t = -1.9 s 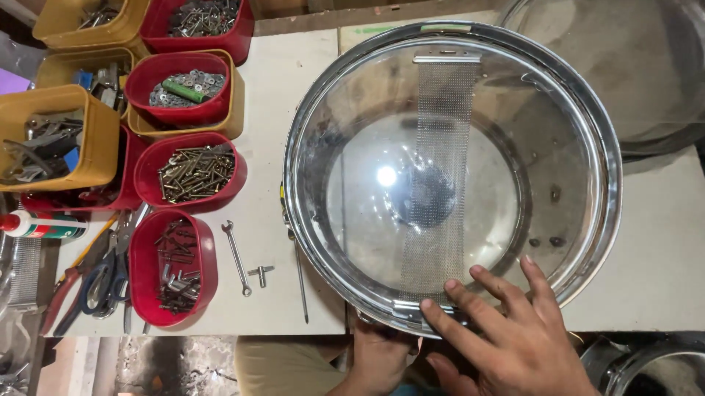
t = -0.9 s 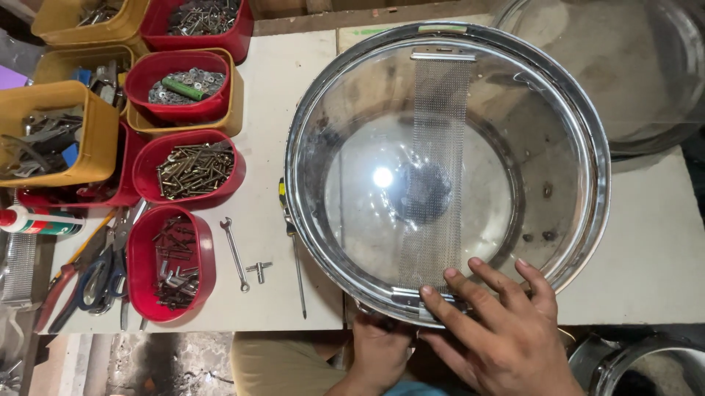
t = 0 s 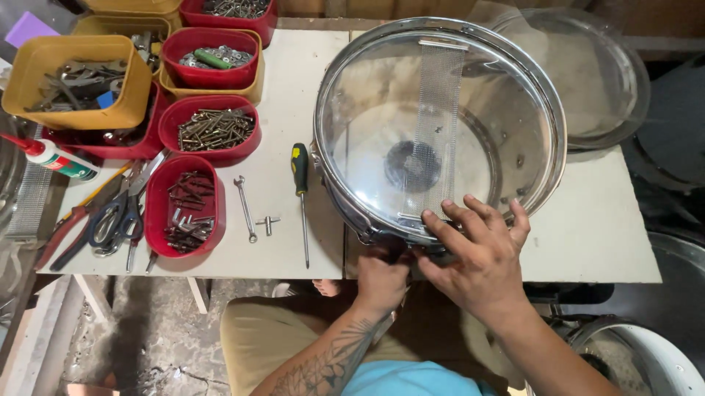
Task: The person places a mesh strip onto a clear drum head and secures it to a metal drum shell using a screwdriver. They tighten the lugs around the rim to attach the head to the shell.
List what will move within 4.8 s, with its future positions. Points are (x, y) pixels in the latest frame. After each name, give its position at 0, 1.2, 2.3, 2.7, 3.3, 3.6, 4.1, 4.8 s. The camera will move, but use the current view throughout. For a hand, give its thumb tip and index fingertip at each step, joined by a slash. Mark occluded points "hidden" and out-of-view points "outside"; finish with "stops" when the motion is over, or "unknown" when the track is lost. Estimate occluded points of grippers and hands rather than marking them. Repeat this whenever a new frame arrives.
screwdriver with green and yellow handle: (303, 202) (303, 202) (303, 202) (303, 202) (288, 202) (237, 255) (195, 336) (382, 332)
left hand: (408, 262)/(406, 263) (414, 238)/(415, 254) (406, 251)/(403, 263) (306, 202)/(295, 185) (296, 172)/(267, 152) (218, 214)/(176, 185) outside/(210, 348) (369, 387)/(379, 340)
right hand: (418, 254)/(426, 218) (418, 249)/(425, 219) (420, 247)/(422, 220) (421, 247)/(424, 219) (418, 246)/(424, 221) (420, 244)/(425, 220) stops

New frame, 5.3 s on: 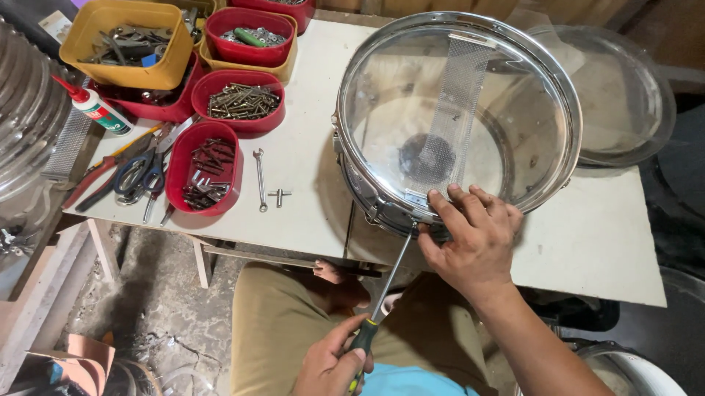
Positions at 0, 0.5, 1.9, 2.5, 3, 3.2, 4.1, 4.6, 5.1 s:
chrome snare drum with clear head and mesh strip: (457, 123) (458, 124) (451, 112) (438, 94) (411, 56) (403, 37) outside outside outside
screwdriver with green and yellow handle: (378, 310) (389, 313) (398, 306) (401, 276) (383, 231) (374, 204) (360, 147) (352, 143) (352, 147)
left hand: (357, 355)/(375, 316) (368, 357)/(388, 347) (403, 354)/(394, 342) (402, 324)/(397, 314) (388, 265)/(387, 263) (380, 235)/(380, 237) (362, 195)/(370, 192) (348, 199)/(359, 192) (355, 204)/(362, 189)
right hand: (427, 224)/(432, 196) (429, 224)/(433, 197) (426, 219)/(435, 192) (421, 195)/(424, 168) (400, 150)/(400, 120) (392, 129)/(391, 97) (378, 85)/(378, 55) stops

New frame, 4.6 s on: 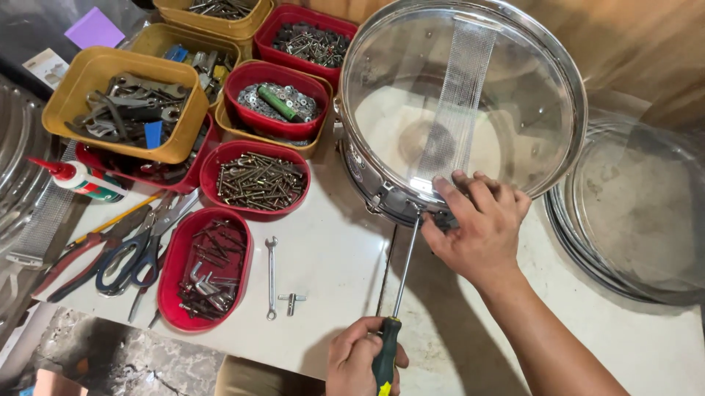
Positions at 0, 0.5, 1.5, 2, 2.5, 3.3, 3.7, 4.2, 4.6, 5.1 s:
chrome snare drum with clear head and mesh strip: (462, 111) (455, 103) (453, 110) (458, 127) (460, 131) stops
screwdriver with green and yellow handle: (397, 308) (397, 305) (393, 294) (391, 326) (405, 311) (407, 305) (407, 306) (410, 311) stops
left hand: (376, 343)/(388, 328) (383, 345)/(392, 321) (398, 329)/(385, 311) (387, 363)/(378, 335) (402, 341)/(392, 315) (402, 335)/(393, 311) (401, 336)/(392, 312) (403, 334)/(400, 316) (413, 343)/(402, 328) (416, 346)/(403, 325)
right hand: (430, 209)/(436, 183) (423, 208)/(434, 181) (425, 209)/(434, 179) (441, 223)/(439, 174) (447, 209)/(439, 175) stops

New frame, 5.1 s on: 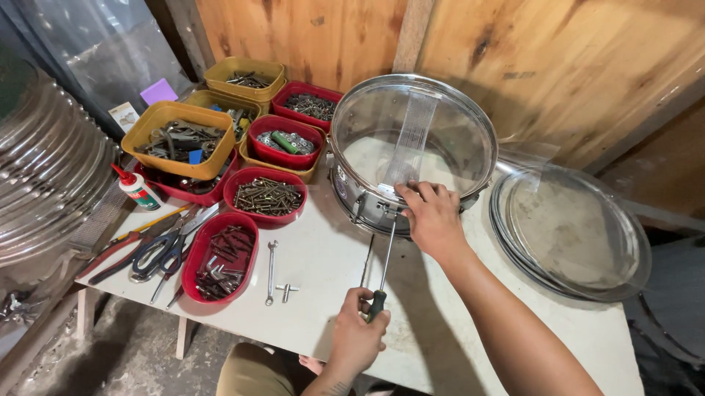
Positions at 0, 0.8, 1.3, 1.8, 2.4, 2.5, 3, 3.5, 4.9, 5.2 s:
chrome snare drum with clear head and mesh strip: (413, 154) (414, 140) (414, 138) (414, 138) (412, 141) (411, 140) (407, 139) stops
screwdriver with green and yellow handle: (382, 285) (371, 300) (375, 307) (381, 297) (362, 291) (359, 289) (363, 293) (365, 288) stops
left hand: (384, 311)/(375, 298) (379, 332)/(363, 318) (373, 332)/(370, 328) (388, 325)/(376, 316) (357, 317)/(355, 308) (357, 314)/(353, 306) (358, 320)/(355, 309) (359, 313)/(358, 301) stops
right hand: (408, 211)/(398, 187) (412, 209)/(398, 187) (412, 207)/(397, 186) (412, 205)/(397, 186) (405, 207)/(398, 187) (404, 207)/(397, 187) (390, 208)/(396, 184) stops

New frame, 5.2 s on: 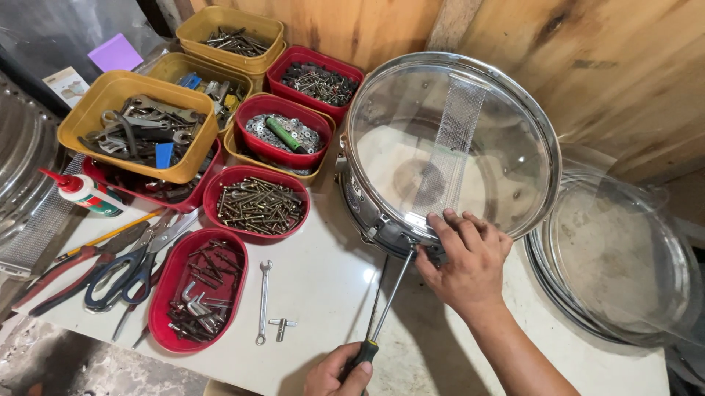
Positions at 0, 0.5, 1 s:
left hand: (368, 365)/(366, 347) (368, 362)/(394, 363) (384, 368)/(382, 356)

